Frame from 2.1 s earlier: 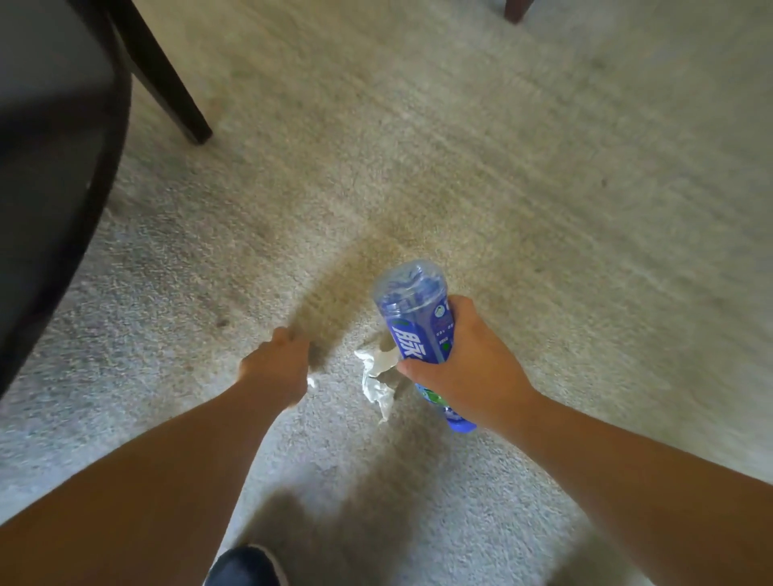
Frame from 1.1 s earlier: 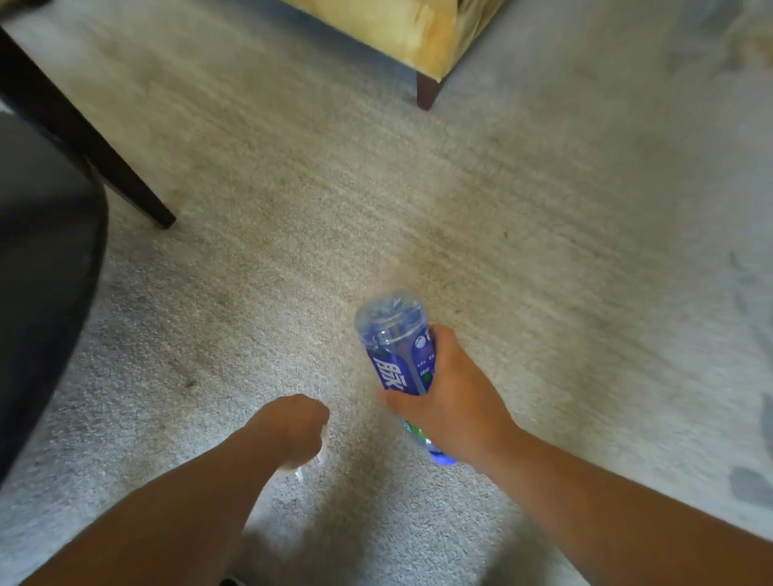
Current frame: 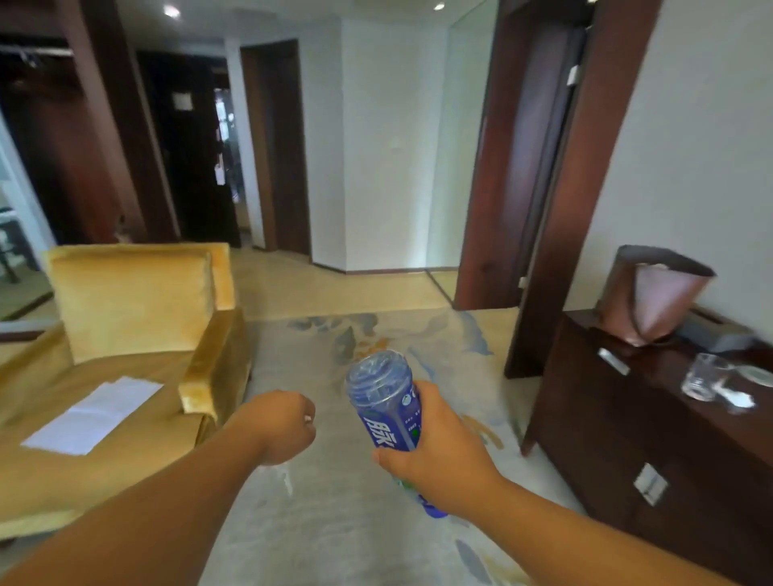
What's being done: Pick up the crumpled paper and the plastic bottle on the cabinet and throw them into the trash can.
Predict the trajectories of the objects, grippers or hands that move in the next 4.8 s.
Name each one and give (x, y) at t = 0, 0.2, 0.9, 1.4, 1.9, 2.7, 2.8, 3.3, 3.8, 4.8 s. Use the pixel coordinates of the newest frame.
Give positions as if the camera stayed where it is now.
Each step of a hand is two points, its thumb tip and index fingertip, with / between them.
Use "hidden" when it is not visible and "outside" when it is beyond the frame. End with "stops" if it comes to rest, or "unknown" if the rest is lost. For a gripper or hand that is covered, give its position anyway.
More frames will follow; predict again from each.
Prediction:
blue plastic bottle: (391, 418) (419, 442) outside hidden outside outside outside outside outside outside
crumpled white tissue: (286, 476) (287, 489) outside hidden outside outside outside outside outside outside
left hand: (310, 421)/(302, 432) (338, 425)/(322, 430) (621, 585)/outside outside outside outside outside outside (763, 419)/(761, 414) outside
right hand: (369, 454)/(395, 390) (385, 482)/(427, 411) outside unknown

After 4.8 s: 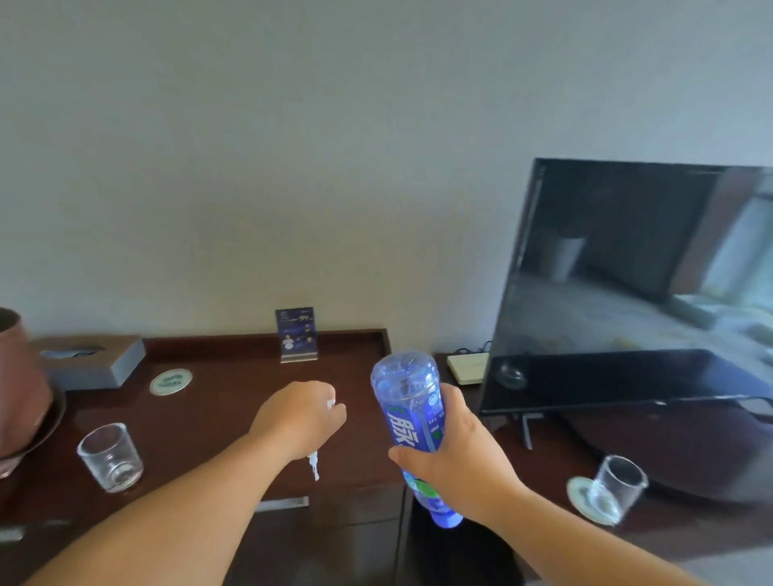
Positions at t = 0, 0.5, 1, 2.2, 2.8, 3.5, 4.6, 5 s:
blue plastic bottle: (414, 423) outside outside outside outside outside (737, 446) (734, 470)
crumpled white tissue: (314, 463) outside outside outside outside outside (761, 444) hidden
left hand: (334, 403)/(315, 417) (495, 522)/(463, 521) outside outside outside outside (745, 432)/(738, 432) (745, 430)/(738, 433)
right hand: (385, 451)/(420, 399) outside unknown

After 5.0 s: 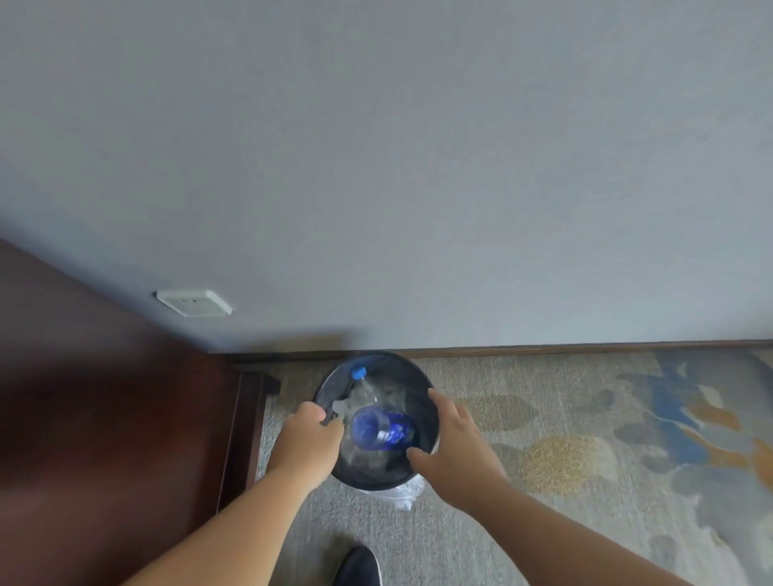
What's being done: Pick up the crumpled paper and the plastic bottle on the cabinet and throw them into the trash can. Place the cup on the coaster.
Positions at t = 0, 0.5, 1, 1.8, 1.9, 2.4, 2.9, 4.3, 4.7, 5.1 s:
left hand: (334, 414)/(326, 412) (332, 465)/(309, 407) unknown
right hand: (409, 446)/(428, 384) (575, 493)/(537, 323) unknown

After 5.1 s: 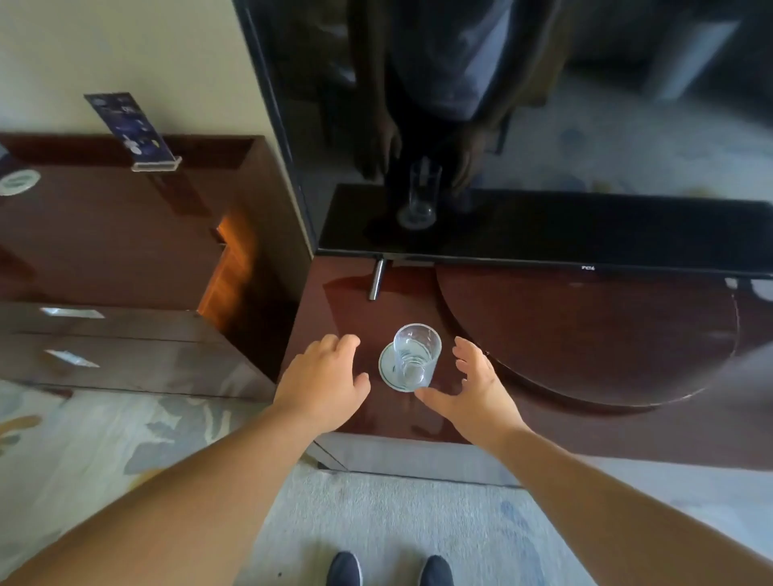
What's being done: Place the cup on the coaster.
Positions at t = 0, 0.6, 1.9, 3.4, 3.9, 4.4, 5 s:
clear drinking glass: (415, 354) (425, 353) (473, 347) outside outside outside outside
round white coaster: (403, 366) (403, 366) (409, 361) outside outside outside outside
left hand: (366, 367)/(357, 337) (370, 355)/(366, 332) (380, 348)/(385, 353) outside outside outside outside
right hand: (415, 392)/(453, 339) (399, 370)/(425, 339) (446, 366)/(470, 328) outside outside outside outside

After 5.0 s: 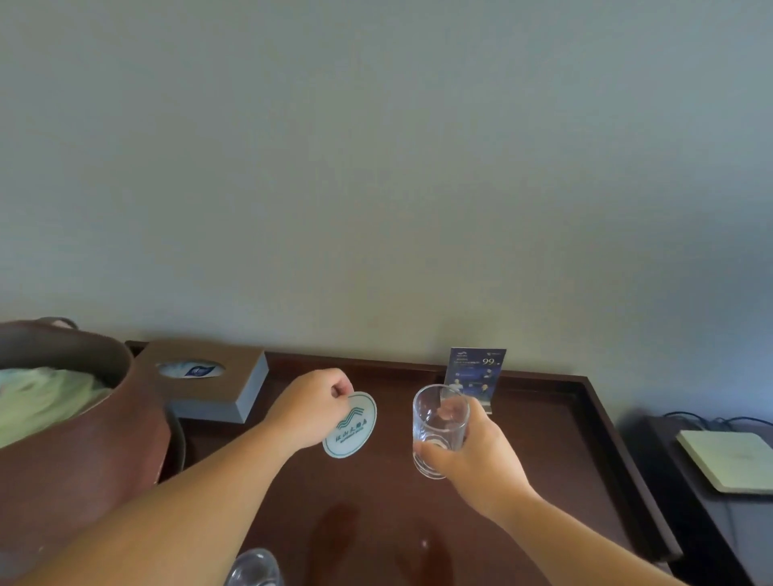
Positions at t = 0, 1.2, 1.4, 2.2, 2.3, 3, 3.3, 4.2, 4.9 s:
clear drinking glass: (438, 429) (432, 402) (429, 402) (416, 401) (416, 401) (408, 390) (386, 369) stops
round white coaster: (350, 425) (381, 396) stops
left hand: (340, 395)/(352, 399) (374, 368)/(383, 374) (379, 378)/(379, 369) (368, 413)/(352, 386) (373, 415)/(353, 390) (368, 402)/(352, 380) (341, 393)/(334, 370) (329, 393)/(322, 371) (288, 428)/(279, 400)
right hand: (416, 447)/(438, 407) (414, 414)/(433, 389) (410, 415)/(429, 392) (397, 416)/(416, 388) (395, 417)/(415, 390) (388, 402)/(408, 381) (369, 380)/(388, 357) (373, 394)/(398, 370) (304, 538)/(300, 472)

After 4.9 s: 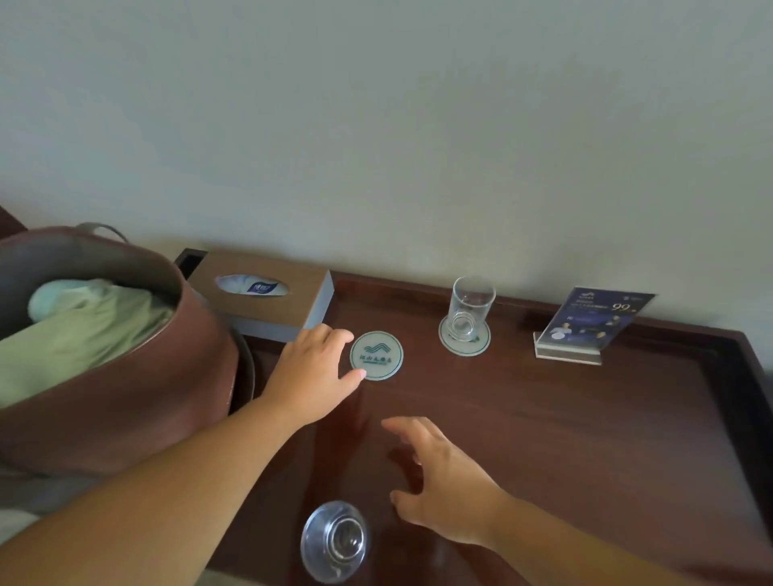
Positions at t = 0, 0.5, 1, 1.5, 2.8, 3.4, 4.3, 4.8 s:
clear drinking glass: (335, 541) (335, 541) (361, 510) (453, 402) (446, 350) (433, 352) (436, 350) (406, 303)
round white coaster: (376, 355) (376, 355) (376, 355) (377, 353) (385, 319) stops
left hand: (365, 366)/(351, 332) (345, 413)/(337, 374) (338, 406)/(330, 373) (371, 352)/(352, 357) (355, 317)/(360, 313) (379, 331)/(365, 315) (391, 339)/(363, 317) (370, 269)/(368, 280)
right hand: (389, 493)/(381, 419) outside/(346, 490) (331, 548)/(359, 478) (427, 435)/(447, 380) (421, 377)/(442, 334) (408, 379)/(429, 335) (412, 379)/(431, 335) (383, 323)/(406, 290)

